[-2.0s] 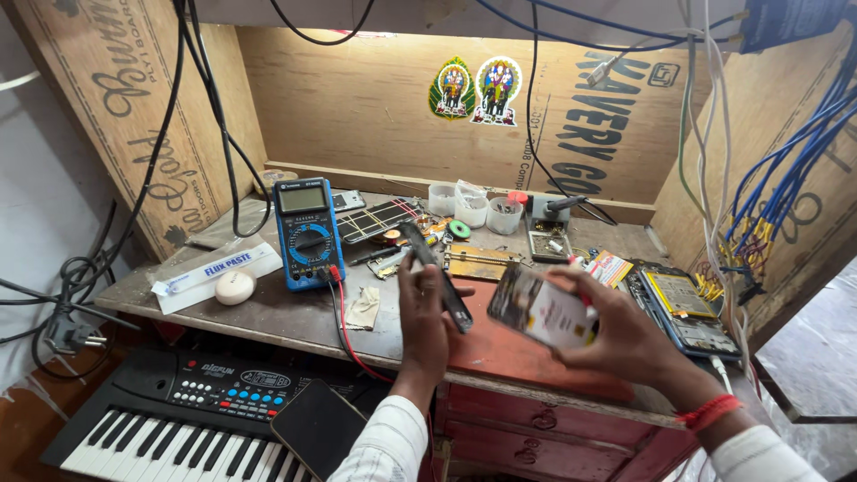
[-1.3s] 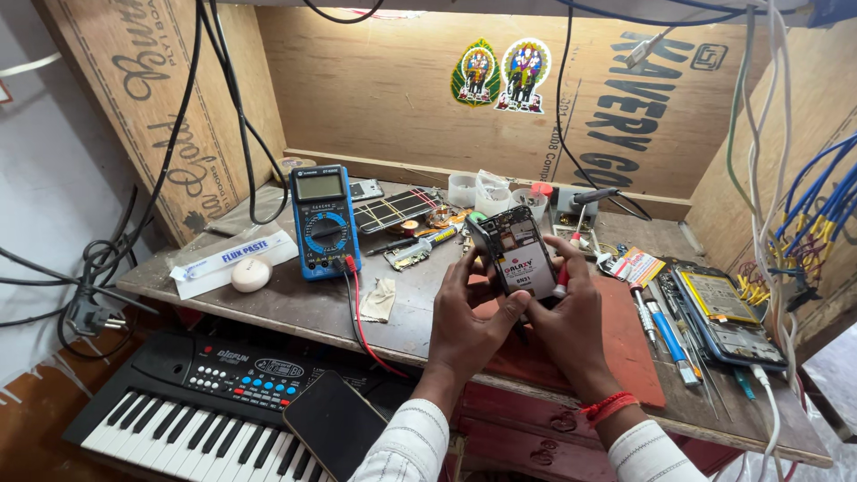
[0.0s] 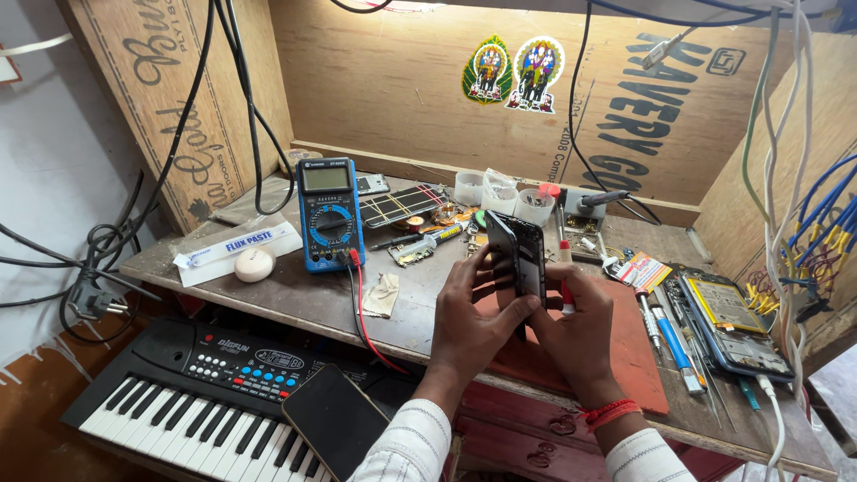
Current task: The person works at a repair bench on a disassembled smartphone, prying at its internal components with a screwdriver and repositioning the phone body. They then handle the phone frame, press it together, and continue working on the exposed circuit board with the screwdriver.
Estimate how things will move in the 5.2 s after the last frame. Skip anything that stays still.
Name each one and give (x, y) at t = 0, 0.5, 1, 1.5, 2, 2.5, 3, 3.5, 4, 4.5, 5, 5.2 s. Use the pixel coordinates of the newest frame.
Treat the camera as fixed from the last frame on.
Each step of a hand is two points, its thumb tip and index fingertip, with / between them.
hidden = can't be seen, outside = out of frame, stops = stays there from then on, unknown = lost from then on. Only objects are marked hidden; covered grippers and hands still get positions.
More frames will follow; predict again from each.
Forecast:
smartphone body with battery and black screen: (528, 265) (520, 267) (518, 274) (509, 273) (487, 280) (499, 270) (472, 257) (459, 275) (457, 280) (455, 278) (450, 277) (474, 280)
red-handled screwdriver: (565, 268) (559, 276) (553, 268) (546, 255) (563, 263) (542, 284) (521, 308) (523, 279) stops
left hand: (538, 300)/(493, 243) (539, 298)/(494, 243) (542, 300)/(497, 247) (532, 291)/(498, 247) (478, 268)/(477, 268) (490, 268)/(491, 267) (462, 261)/(465, 261) (425, 265)/(452, 261) (420, 264)/(454, 272) (418, 265)/(452, 274) (414, 264)/(449, 273) (443, 264)/(463, 277)
right hand: (525, 294)/(534, 274) (528, 290)/(529, 265) (534, 286)/(526, 266) (536, 284)/(517, 267) (552, 287)/(538, 285) (525, 283)/(517, 269) (518, 292)/(515, 279) (491, 347)/(534, 338) (481, 350)/(517, 349) (488, 339)/(520, 352) (487, 337)/(511, 349) (489, 330)/(511, 336)

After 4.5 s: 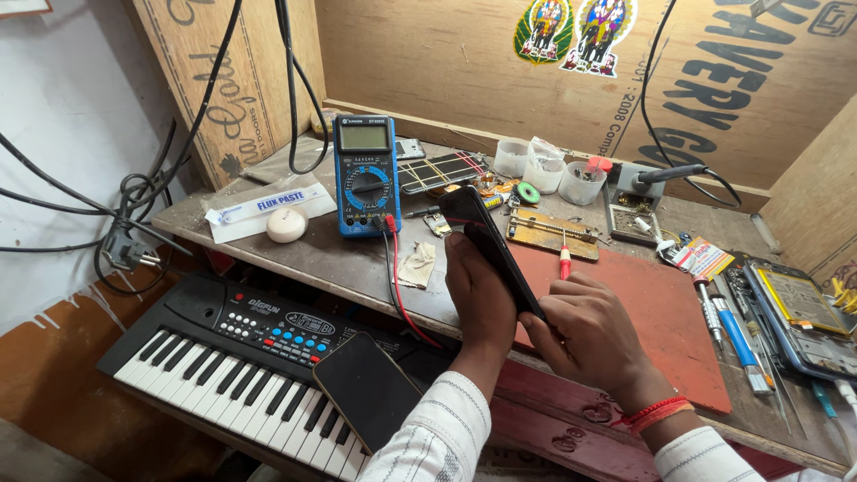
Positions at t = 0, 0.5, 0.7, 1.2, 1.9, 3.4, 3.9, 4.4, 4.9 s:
smartphone body with battery and black screen: (493, 252) (487, 250) (513, 255) (518, 253) (540, 254) (595, 261) (604, 259) (586, 254) (577, 256)
left hand: (454, 236)/(488, 248) (450, 235)/(485, 247) (482, 236)/(500, 251) (494, 239)/(501, 254) (520, 246)/(519, 244) (574, 276)/(567, 252) (572, 274)/(570, 252) (553, 270)/(561, 245) (535, 254)/(528, 245)
right hand: (525, 318)/(558, 333) (524, 316)/(548, 329) (528, 308)/(550, 316) (538, 293)/(543, 306) (569, 265)/(575, 265) (645, 263)/(628, 241) (666, 253)/(655, 245) (606, 258)/(613, 240) (624, 253)/(640, 230)

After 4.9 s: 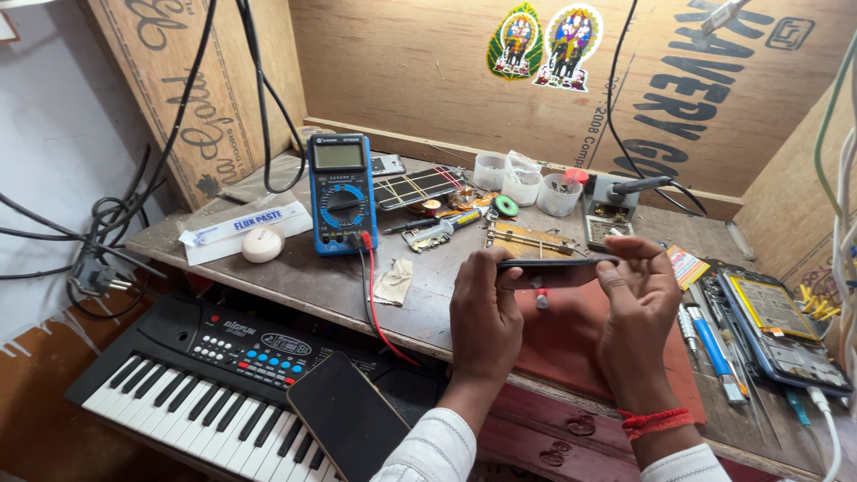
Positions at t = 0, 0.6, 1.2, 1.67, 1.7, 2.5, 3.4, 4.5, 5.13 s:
smartphone body with battery and black screen: (556, 268) (537, 274) (541, 264) (535, 267) (536, 268) (546, 264) (549, 279) (564, 268) (565, 277)
red-handled screwdriver: (541, 293) (541, 293) (541, 293) (541, 293) (541, 293) (541, 293) hidden (574, 281) hidden
left hand: (514, 266)/(507, 258) (528, 276)/(522, 273) (519, 265)/(519, 252) (526, 269)/(521, 259) (527, 271)/(523, 260) (527, 270)/(522, 257) (545, 282)/(538, 273) (541, 276)/(538, 263) (536, 283)/(539, 275)
right hand: (603, 263)/(616, 241) (554, 274)/(550, 266) (561, 269)/(568, 251) (550, 276)/(557, 261) (551, 275)/(559, 263) (578, 265)/(585, 254) (561, 280)/(560, 262) (584, 272)/(596, 249) (572, 282)/(580, 273)

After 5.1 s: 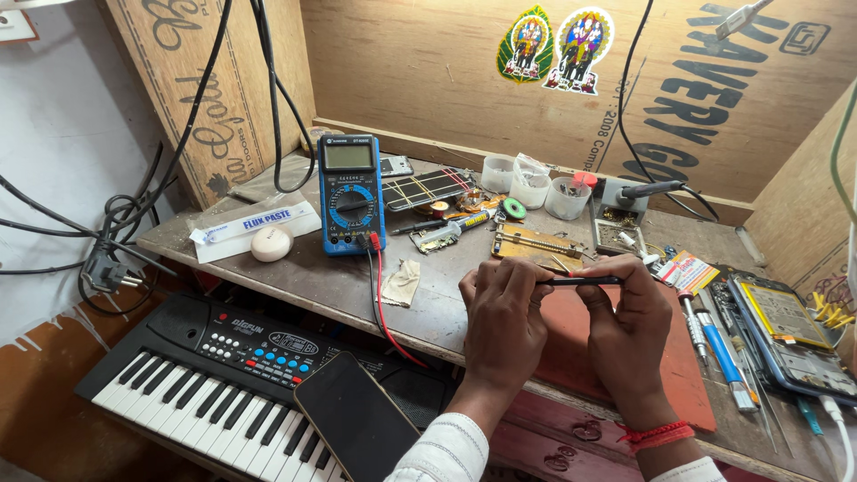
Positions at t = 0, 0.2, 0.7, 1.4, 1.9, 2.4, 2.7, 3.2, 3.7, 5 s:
smartphone body with battery and black screen: (573, 281) (575, 281) (572, 281) (569, 279) (569, 278) (578, 275) (571, 283) (553, 283) (555, 277) (575, 267)
left hand: (543, 287)/(547, 278) (543, 286)/(546, 278) (540, 287)/(544, 278) (539, 284)/(543, 274) (539, 281)/(543, 268) (535, 274)/(528, 262) (526, 276)/(525, 265) (535, 286)/(533, 277) (546, 285)/(547, 265) (537, 271)/(517, 255)
right hand: (579, 286)/(588, 277) (579, 286)/(585, 274) (580, 284)/(588, 273) (592, 282)/(596, 274) (573, 285)/(584, 267) (601, 272)/(613, 259) (567, 284)/(592, 257) (569, 288)/(568, 279) (576, 284)/(577, 276) (603, 265)/(613, 261)

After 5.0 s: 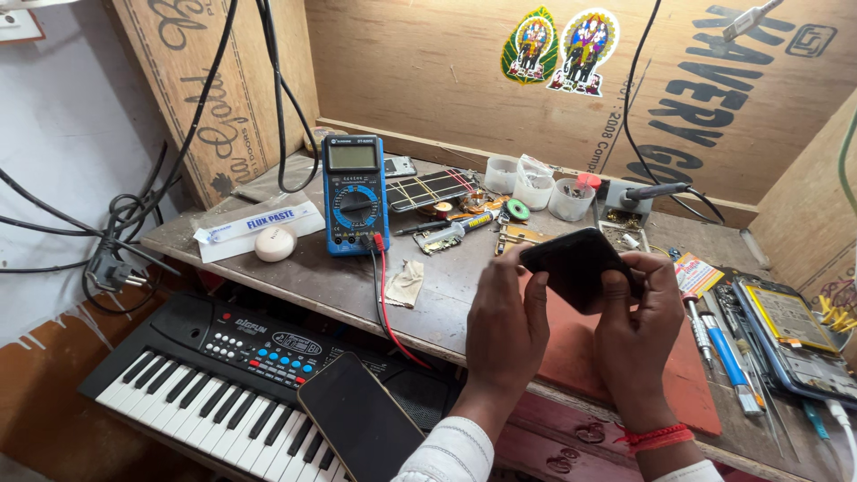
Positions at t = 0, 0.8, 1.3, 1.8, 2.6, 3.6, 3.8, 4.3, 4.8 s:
smartphone body with battery and black screen: (578, 269) (578, 281) (573, 284) (540, 274) (530, 270) (525, 290) (521, 292) (539, 316) (543, 317)
red-handled screwdriver: hidden hidden hidden hidden hidden hidden hidden (582, 289) (605, 276)
left hand: (541, 273)/(521, 256) (545, 277)/(535, 281) (544, 276)/(533, 281) (512, 262)/(510, 273) (508, 261)/(506, 277) (493, 288)/(475, 238) (490, 289)/(476, 236) (495, 292)/(486, 238) (499, 291)/(488, 246)
right hand: (606, 267)/(617, 263) (608, 268)/(608, 269) (613, 265)/(599, 269) (578, 273)/(577, 246) (528, 315)/(539, 241) (526, 320)/(537, 278) (532, 316)/(536, 275) (601, 302)/(603, 269) (615, 284)/(627, 263)

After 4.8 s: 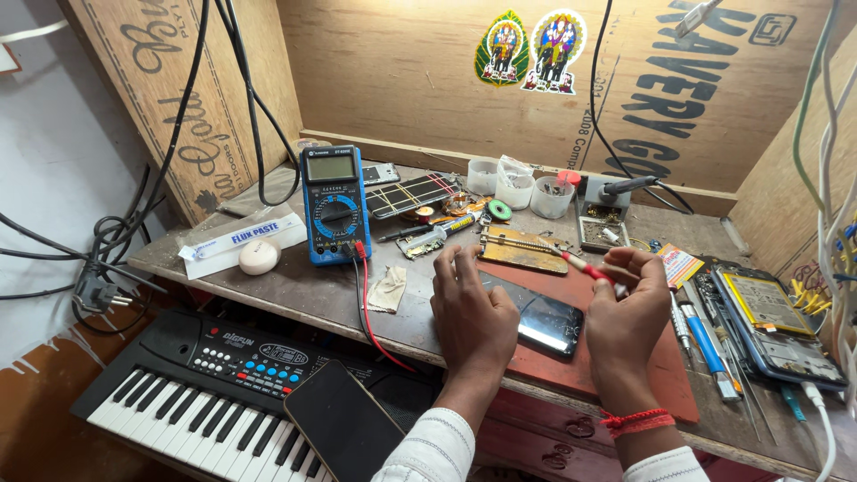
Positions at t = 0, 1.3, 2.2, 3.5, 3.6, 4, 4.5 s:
smartphone body with battery and black screen: (530, 315) (543, 317) (558, 323) (546, 321) stops
red-handled screwdriver: (591, 270) (664, 259) (618, 304) (610, 287) stops
left hand: (486, 291)/(473, 247) (590, 340)/(571, 311) (584, 356)/(567, 315) (579, 348)/(557, 311) (577, 349)/(557, 310) (572, 351)/(545, 306) (564, 352)/(540, 319)
right hand: (602, 278)/(611, 256) (644, 260)/(675, 229) (601, 319)/(602, 313) (573, 309)/(606, 316) (572, 311)/(604, 317) (568, 317)/(598, 319) (569, 310)/(587, 315)

